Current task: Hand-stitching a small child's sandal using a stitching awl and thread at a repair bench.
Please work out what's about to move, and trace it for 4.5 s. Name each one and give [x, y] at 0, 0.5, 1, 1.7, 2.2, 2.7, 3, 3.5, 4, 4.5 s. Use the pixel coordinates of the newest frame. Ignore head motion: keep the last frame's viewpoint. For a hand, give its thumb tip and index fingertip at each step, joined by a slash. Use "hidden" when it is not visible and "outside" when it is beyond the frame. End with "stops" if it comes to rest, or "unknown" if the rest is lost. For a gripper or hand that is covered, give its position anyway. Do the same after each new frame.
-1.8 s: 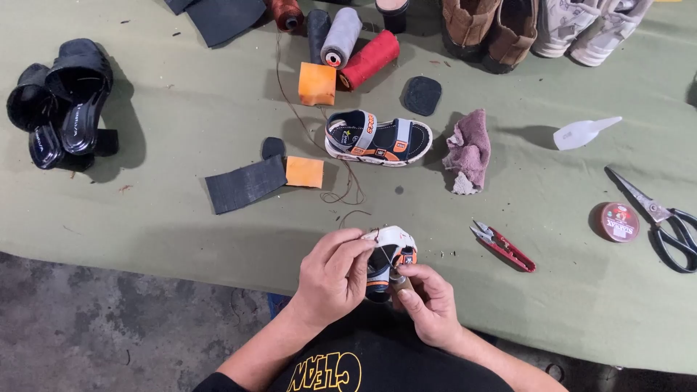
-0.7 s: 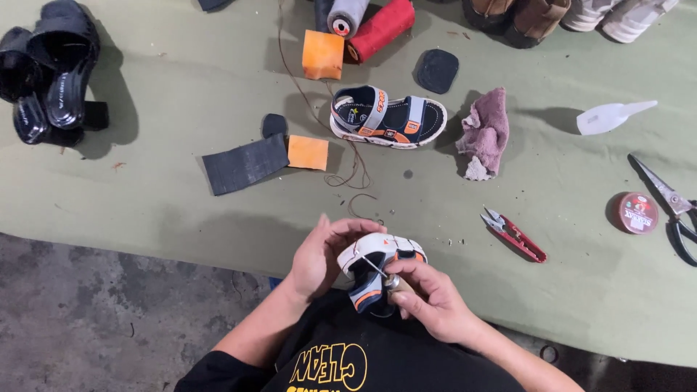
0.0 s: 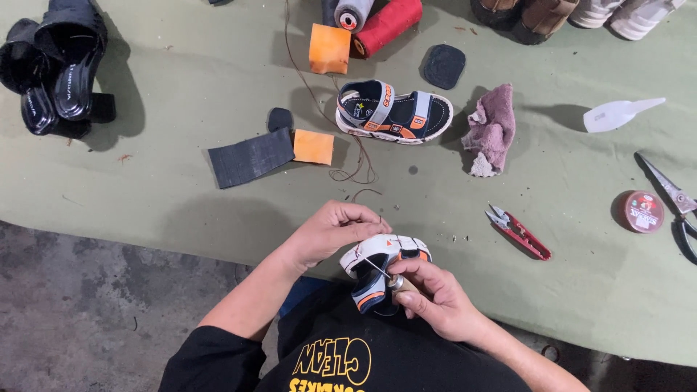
child's navy and orange sandal with white sole: [381, 270] [382, 273] [374, 286] [370, 284] stops
length of brown thread: [379, 216] [381, 214] [386, 208] [394, 210] [392, 208] [385, 213] [378, 212] [380, 211] [386, 211] [378, 209]
left hand: [379, 229]/[388, 232] [384, 214]/[379, 224] [385, 215]/[380, 227] [395, 228]/[386, 238] [391, 223]/[385, 237] [383, 224]/[380, 236] stops

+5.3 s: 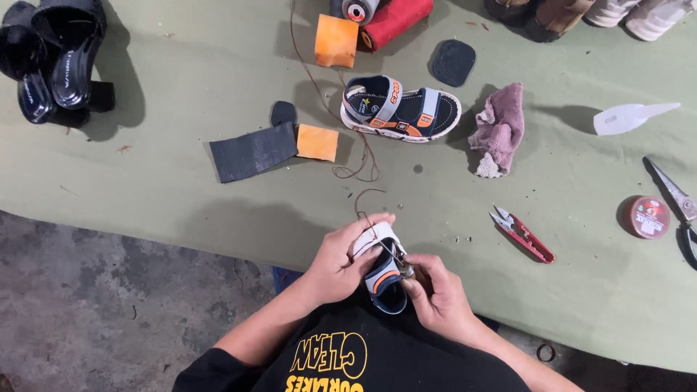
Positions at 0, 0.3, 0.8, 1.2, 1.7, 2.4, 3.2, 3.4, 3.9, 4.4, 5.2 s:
child's navy and orange sandal with white sole: [381, 268] [384, 268] [380, 278] [382, 279] [383, 279] [387, 274] [411, 268] [410, 271] [408, 277] [406, 272] [412, 280]
wooden-handled stitching awl: [407, 270] [406, 270] [405, 282] [406, 278] [417, 282] [423, 290] [440, 278] [443, 281] [452, 281] [447, 285] [453, 293]
length of brown thread: [363, 215] [361, 216] [358, 217] [359, 217] [358, 218] [362, 223] [395, 219] [396, 223] [383, 222] [384, 220] [392, 224]
left hand: [381, 247]/[391, 221] [380, 246]/[389, 221] [372, 251]/[380, 231] [373, 251]/[380, 230] [370, 250]/[377, 228] [367, 242]/[361, 230] [401, 231]/[404, 232] [401, 238]/[409, 237] [397, 250]/[402, 248] [406, 247]/[396, 240] [406, 251]/[411, 250]
right hand: [407, 282]/[407, 261] [407, 283]/[411, 261] [411, 293]/[403, 278] [408, 294]/[411, 272] [420, 297]/[418, 278] [431, 303]/[418, 289] [447, 291]/[432, 271] [450, 294]/[435, 274] [456, 294]/[448, 270] [455, 296]/[440, 277] [463, 302]/[443, 289]

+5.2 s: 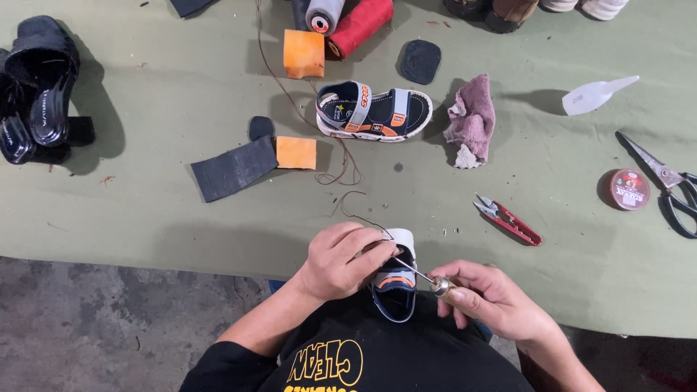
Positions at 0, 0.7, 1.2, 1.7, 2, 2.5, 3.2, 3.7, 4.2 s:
wooden-handled stitching awl: [441, 285] [446, 280] [443, 280] [443, 277] [444, 276] [448, 269] [445, 274] [454, 264] [459, 228]
length of brown thread: [372, 223] [371, 224] [371, 224] [393, 221] stops
left hand: [385, 247]/[391, 247] [383, 241]/[372, 235] [376, 237]/[373, 237] [397, 234]/[396, 237] [398, 231]/[397, 236] [401, 236]/[390, 232] [396, 230]/[397, 233] [393, 233]/[390, 239] [399, 244]/[389, 235]
right hand: [451, 292]/[431, 282] [450, 294]/[441, 271] [447, 291]/[438, 273] [448, 288]/[435, 267] [447, 286]/[433, 266] [454, 279]/[439, 260] [452, 283]/[436, 267] [456, 280]/[448, 255] [457, 240]/[459, 221]

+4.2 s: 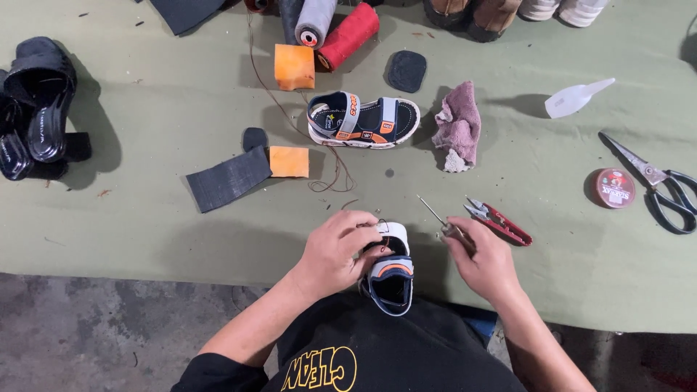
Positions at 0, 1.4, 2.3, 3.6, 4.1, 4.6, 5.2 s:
wooden-handled stitching awl: [450, 230] [423, 230] [429, 232] [440, 262] [441, 265] [434, 262] [466, 237]
left hand: [389, 246]/[380, 238] [375, 240]/[372, 248] [383, 241]/[391, 240] [379, 236]/[381, 236] [384, 238]/[381, 238] [387, 250]/[387, 251] [371, 239]/[368, 247]
right hand: [449, 241]/[450, 223] [405, 251]/[402, 249] [399, 248]/[398, 248] [427, 271]/[422, 259] [421, 274]/[416, 260] [422, 269]/[418, 255] [460, 248]/[467, 231]

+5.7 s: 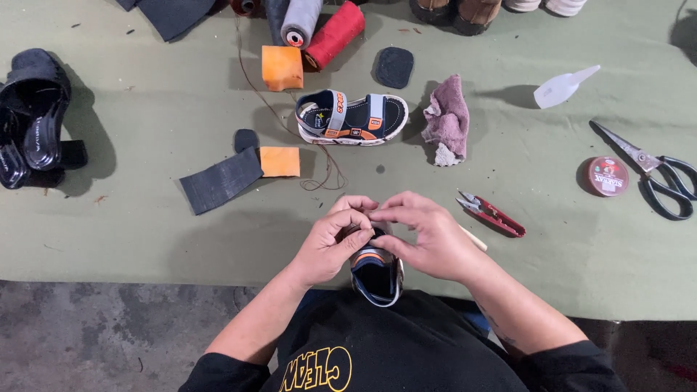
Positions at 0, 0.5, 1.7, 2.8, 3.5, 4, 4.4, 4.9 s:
length of brown thread: [370, 222] [363, 222] [339, 203] [345, 210] [365, 211] [358, 209] [366, 213] [360, 219]
left hand: [368, 232]/[368, 238] [362, 231]/[361, 238] [367, 241]/[360, 241] [379, 244]/[371, 243] [367, 235]/[369, 234] [361, 233]/[362, 228] [358, 231]/[357, 230] [367, 208]/[371, 210]
right hand: [376, 238]/[371, 218] [371, 236]/[365, 234] [382, 223]/[369, 235] [382, 225]/[370, 221] [376, 225]/[377, 227] [375, 231]/[374, 228] [419, 228]/[417, 234] [399, 255]/[398, 260]

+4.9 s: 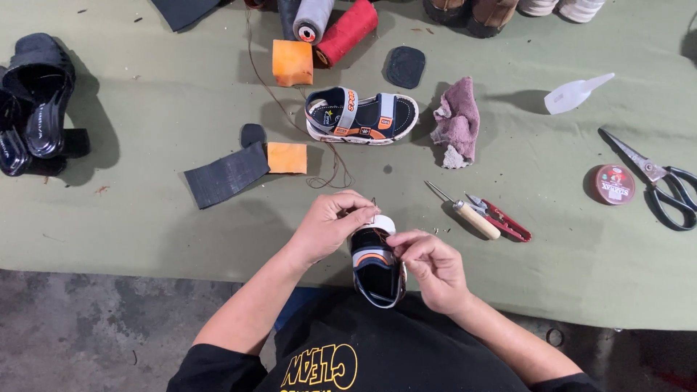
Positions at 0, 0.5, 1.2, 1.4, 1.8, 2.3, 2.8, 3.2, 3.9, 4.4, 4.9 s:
child's navy and orange sandal with white sole: [377, 261] [370, 265] [359, 275] [361, 273] [366, 265] [374, 270] [374, 268] [373, 263] [401, 227] [397, 227] [389, 214]
length of brown thread: [377, 223] [367, 231] [343, 232] [346, 228] [348, 222] [366, 206] [391, 200] [379, 177] stops
left hand: [375, 210]/[378, 212] [367, 204]/[373, 222] [362, 184]/[358, 195] [368, 163]/[363, 175] [340, 197]/[331, 206] [370, 241]/[379, 234] [370, 250]/[376, 242] [364, 238]/[371, 236] [342, 240]/[342, 235] [389, 237]/[386, 232] [395, 224]/[362, 194]
right hand: [406, 258]/[404, 264] [402, 271]/[397, 271] [386, 267]/[379, 275] [386, 268]/[382, 277] [397, 256]/[391, 263] [398, 250]/[390, 255] [397, 263]/[390, 272] [369, 284]/[372, 225] [415, 248]/[432, 198] [415, 234]/[407, 216] [393, 228]/[394, 218]

